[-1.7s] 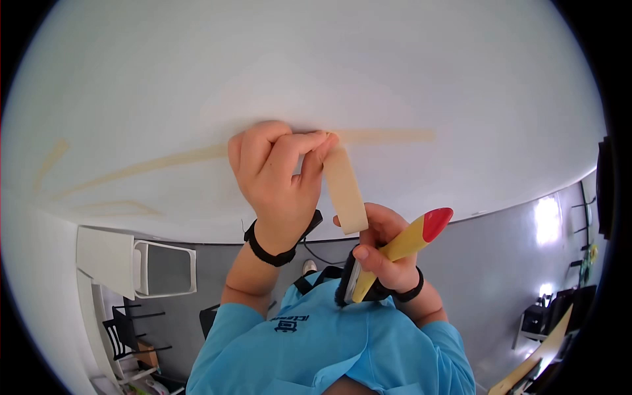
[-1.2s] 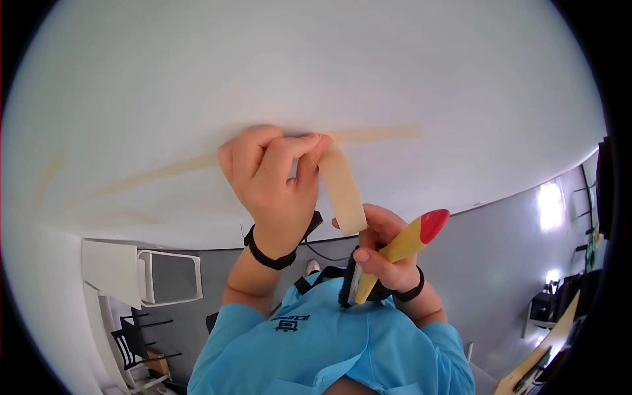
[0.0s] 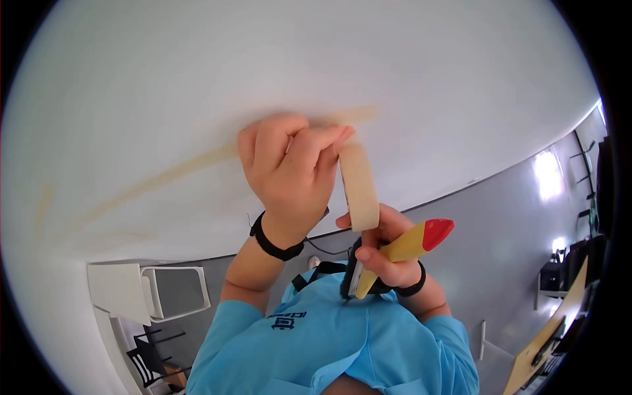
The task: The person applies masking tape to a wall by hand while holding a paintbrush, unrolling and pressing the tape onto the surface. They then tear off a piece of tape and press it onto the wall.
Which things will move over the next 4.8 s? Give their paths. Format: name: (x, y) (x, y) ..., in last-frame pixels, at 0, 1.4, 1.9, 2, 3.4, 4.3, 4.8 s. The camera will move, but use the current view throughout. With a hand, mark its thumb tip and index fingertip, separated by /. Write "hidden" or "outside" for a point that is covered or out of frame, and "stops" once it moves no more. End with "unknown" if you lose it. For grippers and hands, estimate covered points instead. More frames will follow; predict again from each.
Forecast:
beige masking tape roll: (359, 188) (363, 175) (361, 179) (362, 174) (336, 200) (312, 203) (323, 190)
yellow paintbrush with red tip: (395, 255) (391, 242) (389, 246) (389, 242) (369, 265) (357, 268) (363, 261)
left hand: (338, 129)/(335, 128) (343, 118)/(341, 123) (340, 121)/(338, 129) (341, 115)/(337, 122) (317, 143)/(312, 149) (292, 142)/(277, 151) (298, 126)/(291, 133)
right hand: (356, 251)/(343, 206) (357, 236)/(351, 199) (355, 239)/(352, 204) (356, 234)/(356, 195) (336, 260)/(327, 226) (322, 265)/(311, 226) (329, 259)/(315, 218)

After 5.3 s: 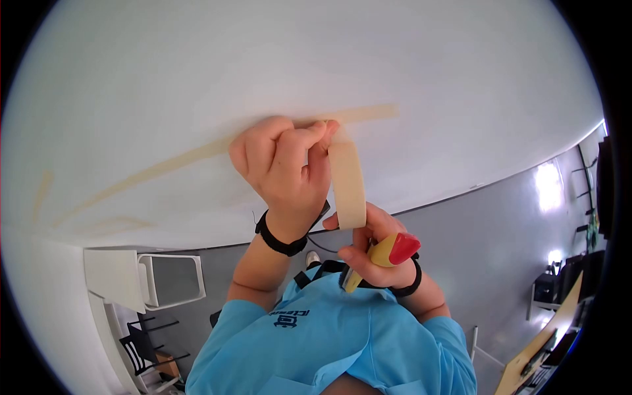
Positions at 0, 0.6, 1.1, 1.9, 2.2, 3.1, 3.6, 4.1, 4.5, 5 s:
beige masking tape roll: (348, 186) (315, 204) (323, 189) (268, 215) (249, 215) (231, 211) (222, 210) (209, 220) (203, 216) (190, 223)
yellow paintbrush with red tip: (378, 257) (359, 273) (362, 259) (321, 277) (307, 275) (287, 271) (278, 273) (270, 278) (263, 274) (249, 279)
left hand: (326, 120)/(321, 128) (298, 140)/(285, 150) (293, 123)/(285, 133) (244, 157)/(225, 170) (220, 161)/(203, 174) (205, 159)/(189, 171) (194, 159)/(179, 170) (180, 168)/(166, 179) (174, 169)/(161, 178) (164, 174)/(151, 185)
right hand: (343, 255)/(334, 204) (322, 272)/(309, 229) (323, 259)/(309, 210) (292, 279)/(275, 238) (278, 278)/(260, 235) (261, 268)/(246, 230) (254, 269)/(239, 227) (246, 275)/(225, 239) (240, 273)/(219, 236) (229, 277)/(208, 242)

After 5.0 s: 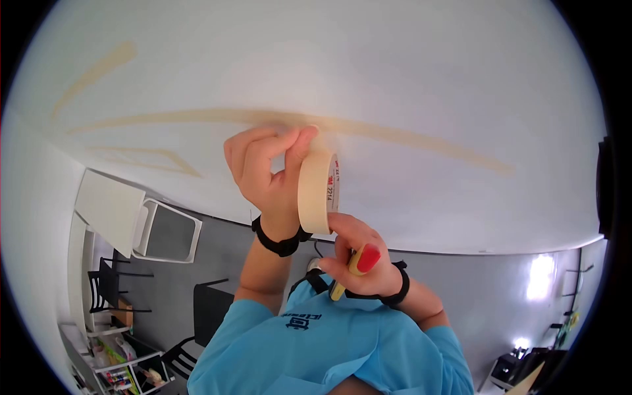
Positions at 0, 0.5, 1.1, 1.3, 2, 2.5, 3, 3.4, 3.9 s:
beige masking tape roll: (318, 192) (298, 183) (299, 180) (305, 182) (322, 184) (343, 191) (357, 190) (365, 193) (395, 209)
yellow paintbrush with red tip: (354, 268) (336, 260) (334, 260) (339, 263) (356, 262) (372, 266) (381, 266) (388, 267) (409, 268)
left hand: (310, 127)/(297, 131) (287, 124)/(276, 127) (290, 121)/(275, 126) (298, 121)/(283, 126) (315, 124)/(303, 127) (337, 128)/(324, 130) (353, 127)/(346, 130) (360, 130)/(353, 131) (378, 167)/(362, 156)
right hand: (324, 260)/(322, 218) (306, 255)/(303, 211) (306, 253)/(303, 209) (311, 254)/(309, 211) (326, 254)/(325, 212) (342, 259)/(343, 217) (353, 257)/(357, 218) (362, 258)/(366, 223) (383, 251)/(398, 237)

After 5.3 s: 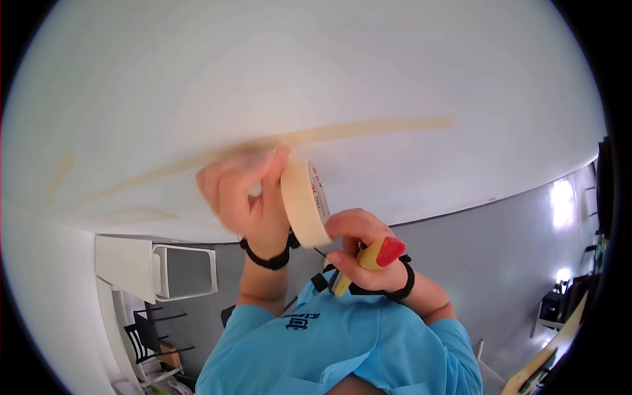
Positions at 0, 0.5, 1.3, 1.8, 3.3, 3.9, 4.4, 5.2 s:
beige masking tape roll: (306, 203) (322, 199) (351, 198) (366, 198) (236, 287) (216, 265) (201, 275) (188, 252)
yellow paintbrush with red tip: (365, 262) (376, 259) (394, 260) (404, 262) (274, 296) (250, 287) (265, 281) (304, 245)
left hand: (285, 147)/(268, 158) (302, 140)/(292, 147) (334, 133)/(328, 139) (349, 134)/(342, 140) (210, 273)/(201, 275) (196, 254)/(191, 257) (191, 263)/(179, 267) (166, 220)/(154, 225)
right hand: (334, 254)/(326, 229) (342, 250)/(341, 224) (363, 250)/(365, 226) (373, 252)/(379, 226) (258, 301)/(250, 296) (237, 284)/(230, 274) (249, 276)/(237, 271) (284, 239)/(277, 236)

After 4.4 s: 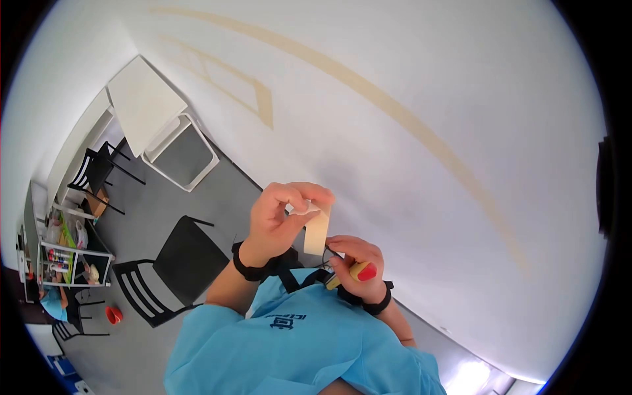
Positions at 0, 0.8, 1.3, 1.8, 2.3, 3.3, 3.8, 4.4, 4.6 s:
beige masking tape roll: (317, 230) (345, 205) (367, 152) (369, 162) (402, 163) (356, 219) (341, 220) (346, 209) (345, 204)
yellow paintbrush with red tip: (351, 276) (408, 274) (405, 243) (400, 241) (399, 243) (386, 234) (371, 223) (375, 221) (377, 221)
left hand: (310, 206)/(299, 201) (352, 152)/(336, 142) (362, 99)/(352, 93) (364, 107)/(361, 100) (374, 113)/(376, 106) (368, 183)/(359, 178) (328, 206)/(326, 204) (326, 219)/(323, 196) (334, 208)/(324, 187)
right hand: (332, 257)/(332, 246) (393, 255)/(396, 250) (388, 224)/(390, 220) (383, 222)/(385, 217) (382, 223)/(387, 219) (365, 220)/(375, 187) (360, 216)/(360, 184) (358, 210)/(364, 183) (359, 208)/(369, 183)

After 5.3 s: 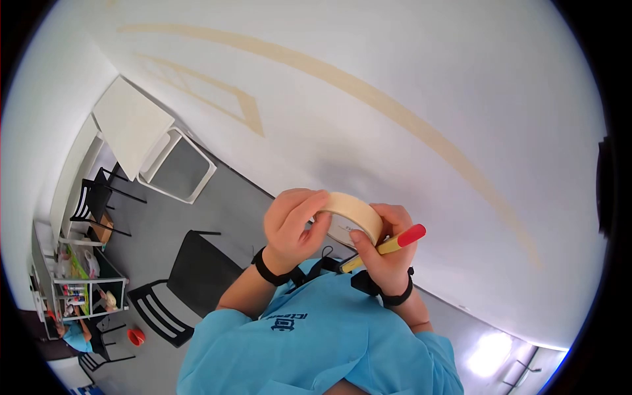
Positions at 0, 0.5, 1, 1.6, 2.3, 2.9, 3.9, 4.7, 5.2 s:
beige masking tape roll: (350, 219) (356, 198) (329, 165) (358, 151) (340, 147) (332, 137) (315, 125) (282, 124) (282, 117)
yellow paintbrush with red tip: (381, 249) (418, 258) (430, 252) (430, 253) (430, 253) (427, 252) stops
left hand: (321, 205)/(325, 195) (345, 161)/(347, 146) (360, 132)/(358, 134) (385, 128)/(379, 125) (366, 128)/(343, 120) (360, 113)/(333, 123) (337, 99)/(315, 116) (315, 95)/(298, 115) (312, 90)/(298, 114)
right hand: (350, 233)/(368, 209) (403, 235)/(416, 221) (421, 227)/(426, 226) (419, 229)/(425, 228) stops

